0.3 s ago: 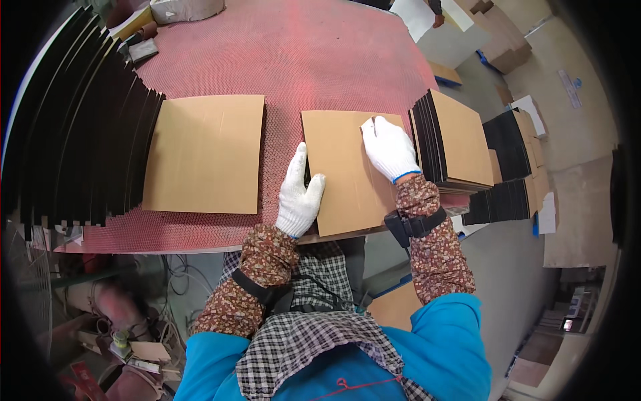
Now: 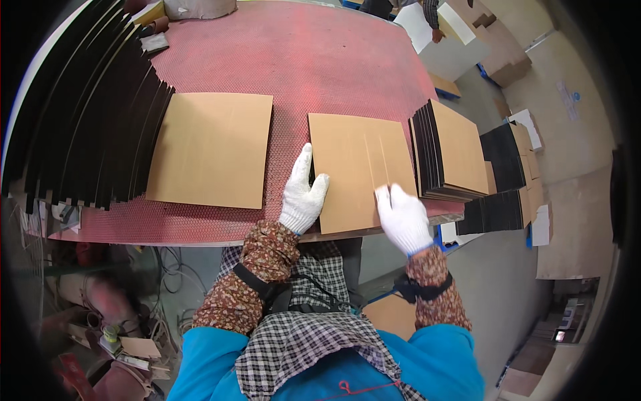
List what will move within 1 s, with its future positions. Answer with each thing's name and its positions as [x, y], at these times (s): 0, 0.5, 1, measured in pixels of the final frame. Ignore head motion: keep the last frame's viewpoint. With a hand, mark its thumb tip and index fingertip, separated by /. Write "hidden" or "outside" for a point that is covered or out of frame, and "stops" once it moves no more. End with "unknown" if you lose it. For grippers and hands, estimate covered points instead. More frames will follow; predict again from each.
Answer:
small dark scraping tool: [389, 187] [373, 184] [360, 132]
right hand: [380, 190]/[387, 197] [363, 190]/[369, 194] [356, 134]/[363, 142]

